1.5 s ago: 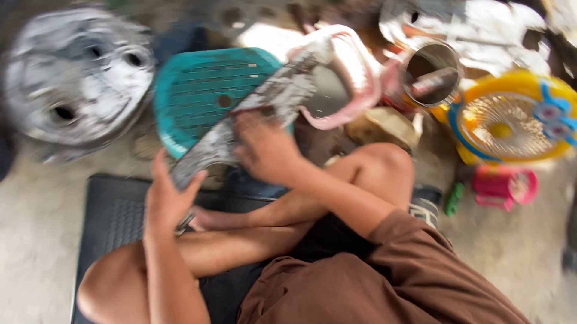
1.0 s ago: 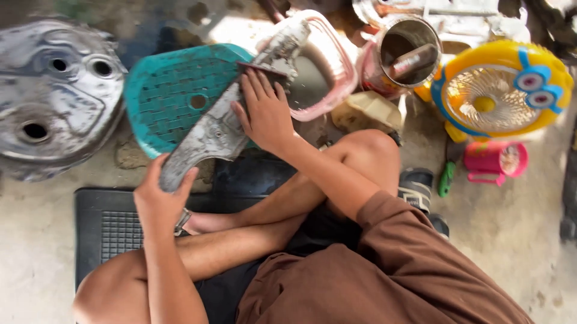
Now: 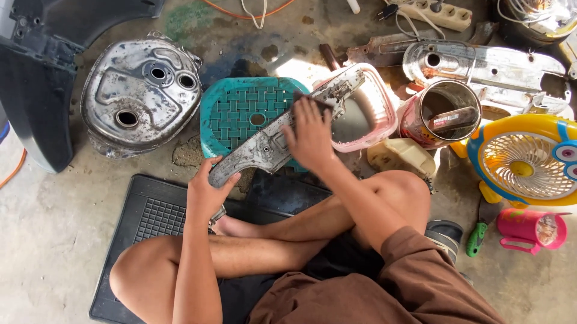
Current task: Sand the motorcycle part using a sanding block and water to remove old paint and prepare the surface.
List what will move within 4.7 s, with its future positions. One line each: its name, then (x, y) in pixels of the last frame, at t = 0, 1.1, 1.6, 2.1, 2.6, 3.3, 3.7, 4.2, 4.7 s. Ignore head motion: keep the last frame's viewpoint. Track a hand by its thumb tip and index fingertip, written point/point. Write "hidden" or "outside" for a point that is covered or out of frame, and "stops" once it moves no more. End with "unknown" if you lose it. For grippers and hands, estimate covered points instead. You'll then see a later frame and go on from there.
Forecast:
dark brown sanding block: (312, 103) (281, 126) (280, 127) (281, 116) (312, 87) (311, 94) (296, 108) (290, 124) (310, 97)
right hand: (280, 125)/(294, 104) (272, 140)/(278, 142) (276, 142)/(266, 122) (258, 157)/(264, 116) (275, 116)/(294, 84) (271, 127)/(294, 90) (263, 142)/(281, 103) (258, 157)/(275, 120) (278, 122)/(295, 96)

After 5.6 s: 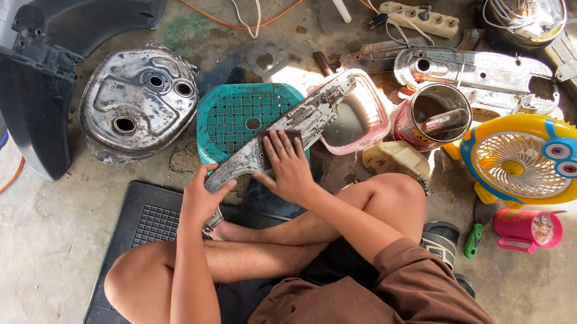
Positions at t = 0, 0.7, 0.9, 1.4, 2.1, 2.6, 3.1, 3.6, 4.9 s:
dark brown sanding block: (280, 140) (281, 141) (306, 109) (281, 132) (302, 108) (272, 137) (287, 129) (307, 111) (271, 139)
right hand: (252, 177)/(264, 139) (249, 177)/(265, 140) (274, 131)/(291, 106) (246, 166)/(263, 130) (267, 134)/(286, 108) (243, 173)/(255, 139) (256, 156)/(272, 126) (268, 137)/(294, 113) (242, 176)/(253, 140)

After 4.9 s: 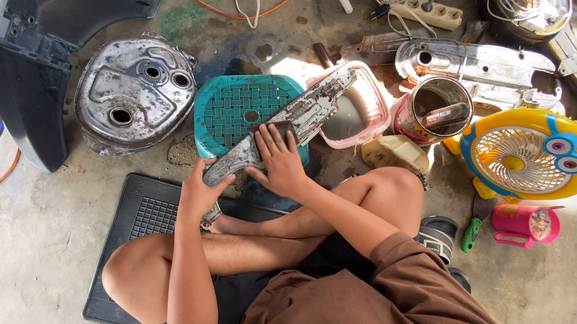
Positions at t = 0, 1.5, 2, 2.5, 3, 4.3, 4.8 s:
dark brown sanding block: (273, 132) (300, 102) (287, 112) (268, 127) (267, 125) (252, 136) (247, 138)
right hand: (243, 170)/(255, 134) (266, 125)/(283, 103) (257, 139)/(271, 113) (243, 162)/(251, 130) (244, 156)/(251, 130) (233, 171)/(237, 141) (230, 175)/(233, 143)

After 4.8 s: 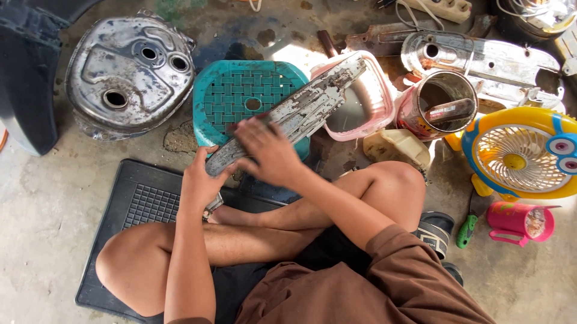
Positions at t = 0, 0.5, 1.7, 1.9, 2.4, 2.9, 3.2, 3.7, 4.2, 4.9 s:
dark brown sanding block: (250, 126) (265, 120) (264, 127) (303, 97) (277, 113) (261, 126) (295, 100) (275, 111) (259, 124) (288, 100)
right hand: (231, 163)/(235, 131) (243, 153)/(247, 121) (240, 160)/(249, 132) (272, 117)/(288, 97) (247, 142)/(262, 116) (237, 159)/(245, 127) (261, 123)/(278, 100) (245, 139)/(258, 112) (237, 159)/(243, 127) (256, 126)/(271, 102)

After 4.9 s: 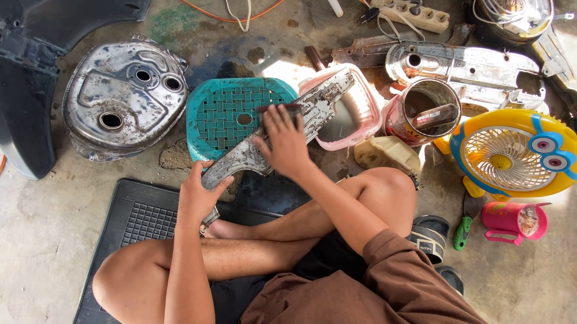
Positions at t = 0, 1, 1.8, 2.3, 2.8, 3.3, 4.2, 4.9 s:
dark brown sanding block: (279, 112) (253, 141) (253, 141) (256, 134) (275, 117) (264, 127) (250, 140) (251, 138)
right hand: (250, 139)/(263, 116) (244, 167)/(238, 149) (240, 165)/(239, 153) (244, 157)/(243, 145) (260, 136)/(261, 122) (247, 151)/(248, 136) (237, 164)/(235, 150) (239, 164)/(238, 147)

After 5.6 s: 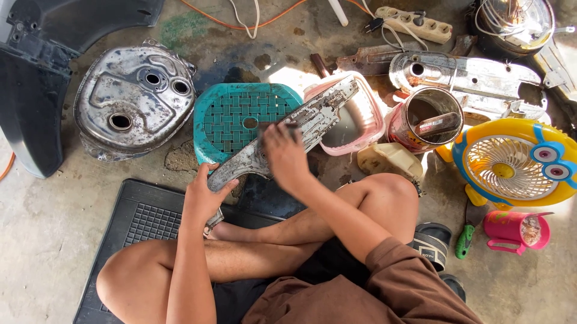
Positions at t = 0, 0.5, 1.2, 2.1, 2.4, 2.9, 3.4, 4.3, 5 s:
dark brown sanding block: (279, 131) (257, 144) (261, 137) (254, 144) (283, 121) (270, 132) (268, 141) (266, 136) (275, 132)
right hand: (269, 150)/(264, 135) (247, 167)/(244, 152) (252, 158)/(250, 145) (242, 168)/(239, 153) (268, 142)/(270, 127) (258, 155)/(257, 138) (261, 163)/(255, 150) (260, 154)/(257, 143) (264, 150)/(262, 137)

